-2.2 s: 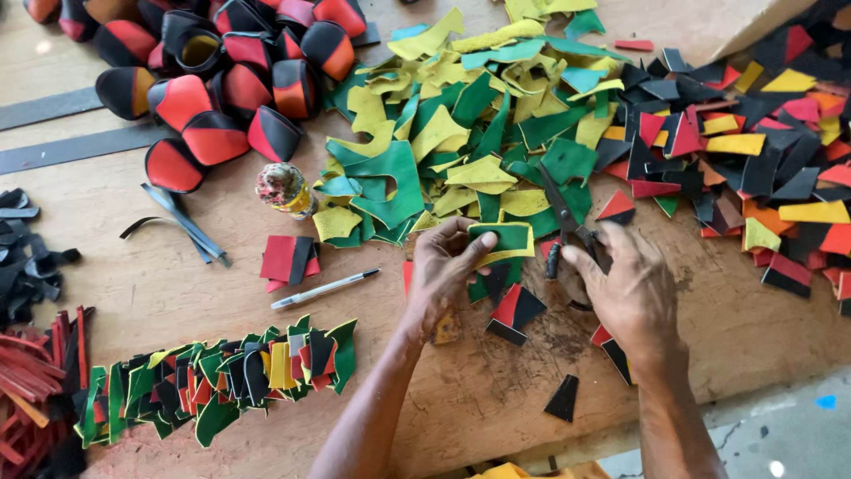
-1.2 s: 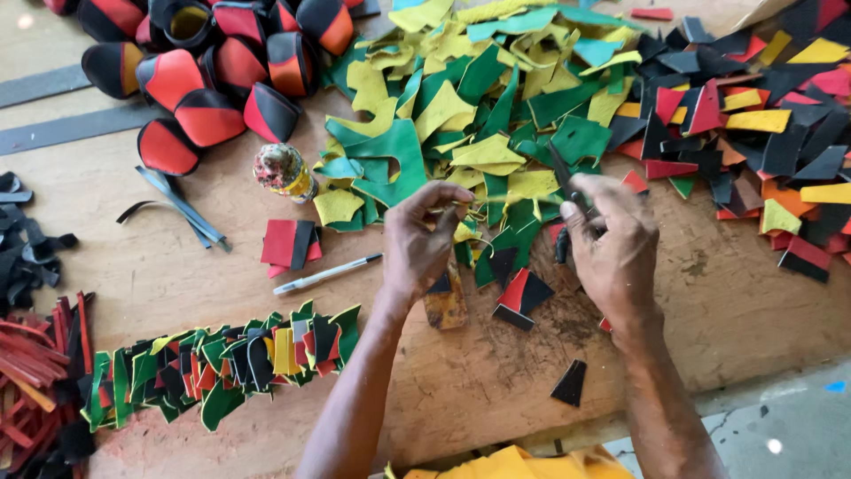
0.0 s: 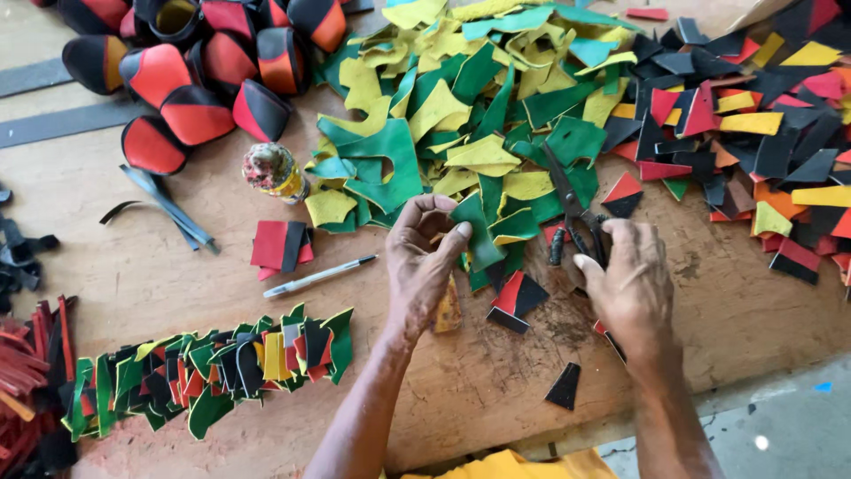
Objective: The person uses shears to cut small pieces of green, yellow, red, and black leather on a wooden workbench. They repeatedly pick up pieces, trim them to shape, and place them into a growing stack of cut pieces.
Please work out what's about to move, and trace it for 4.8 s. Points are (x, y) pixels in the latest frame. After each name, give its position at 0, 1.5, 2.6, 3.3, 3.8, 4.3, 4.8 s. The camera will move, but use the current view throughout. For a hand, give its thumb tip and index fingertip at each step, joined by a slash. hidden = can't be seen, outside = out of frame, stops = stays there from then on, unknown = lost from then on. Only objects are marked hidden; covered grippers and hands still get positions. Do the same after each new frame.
black-handled metal shears: (574, 213) (476, 305) (481, 288) (479, 290) (483, 273) (460, 310) (472, 307)
green leather piece with yellow back: (476, 229) (456, 203) (469, 217) (469, 215) (468, 218) (439, 195) (439, 192)
left hand: (466, 229)/(450, 210) (462, 219)/(447, 178) (470, 231)/(458, 192) (469, 231)/(457, 192) (471, 235)/(460, 198) (446, 211)/(427, 170) (447, 213)/(428, 170)
right hand: (577, 255)/(603, 226) (484, 339)/(482, 313) (480, 317)/(484, 311) (473, 311)/(482, 311) (477, 298)/(485, 300) (474, 334)/(485, 327) (475, 329)/(492, 327)

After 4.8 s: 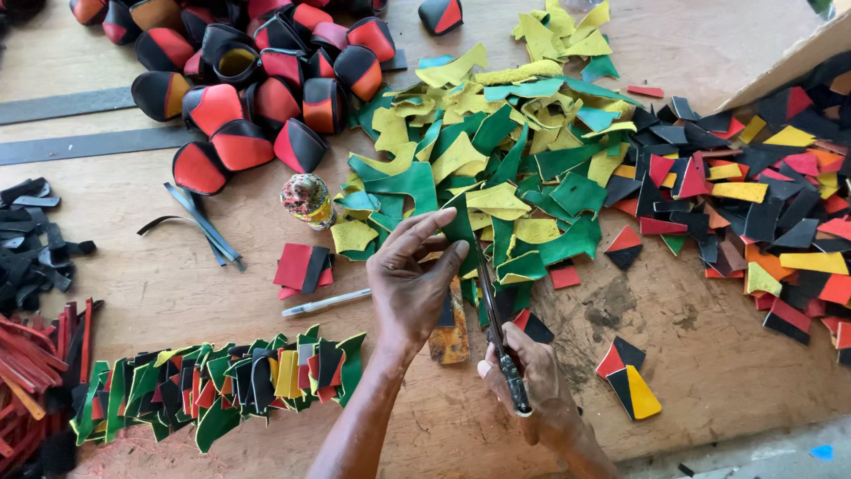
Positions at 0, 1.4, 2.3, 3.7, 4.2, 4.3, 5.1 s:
black-handled metal shears: (493, 319) (497, 324) (505, 310) (504, 309) (511, 307) (510, 307) (507, 316)
green leather piece with yellow back: (459, 229) (459, 243) (479, 245) (483, 247) (498, 256) (496, 256) (471, 241)
left hand: (464, 248)/(452, 209) (451, 255)/(464, 233) (482, 267)/(477, 229) (486, 266)/(481, 225) (498, 278)/(496, 237) (497, 276)/(494, 237) (472, 266)/(480, 248)
right hand: (479, 361)/(495, 362) (485, 370)/(481, 351) (488, 356)/(491, 354) (485, 347)/(496, 348) (490, 332)/(496, 340) (491, 334)/(495, 335) (495, 354)/(488, 340)

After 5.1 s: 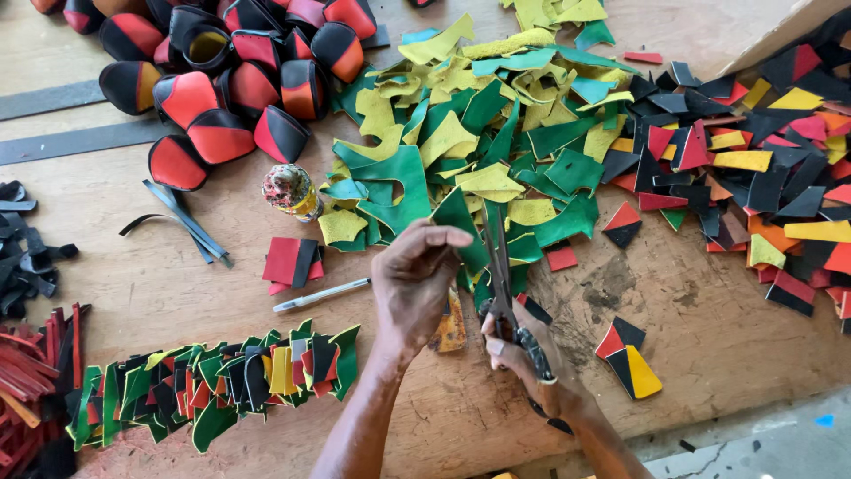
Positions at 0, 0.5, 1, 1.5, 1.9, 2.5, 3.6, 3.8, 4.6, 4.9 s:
black-handled metal shears: (503, 301) (496, 300) (499, 300) (497, 298) (495, 299) (499, 298) (504, 293) (530, 269) (545, 253) (545, 253)
green leather piece with yellow back: (460, 226) (464, 233) (467, 231) (466, 232) (466, 234) (475, 238) (484, 252) (478, 250) (494, 246) (473, 251)
left hand: (463, 252)/(470, 233) (471, 252)/(466, 218) (476, 252)/(469, 216) (475, 252)/(468, 216) (474, 254)/(466, 210) (482, 259)/(472, 212) (488, 268)/(481, 227) (483, 268)/(476, 227) (431, 295)/(399, 274) (433, 294)/(413, 279)
right hand: (491, 341)/(484, 326) (480, 349)/(483, 331) (479, 344)/(487, 336) (481, 337)/(485, 335) (476, 344)/(482, 336) (478, 329)/(480, 322) (474, 320)/(493, 319) (513, 289)/(548, 297) (498, 252)/(494, 235) (483, 254)/(482, 242)

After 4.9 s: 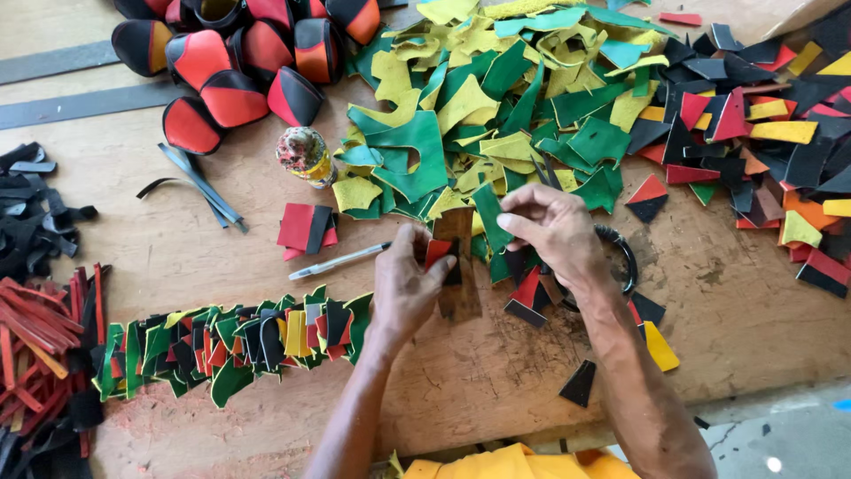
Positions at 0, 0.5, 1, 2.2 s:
green leather piece with yellow back: (492, 217) (464, 238) (463, 244) (461, 247)
left hand: (449, 260)/(429, 244) (440, 245)/(436, 226) (447, 250)/(441, 231) (451, 249)/(439, 238)
right hand: (502, 220)/(502, 209) (472, 241)/(477, 229) (468, 250)/(473, 237) (485, 225)/(469, 231)

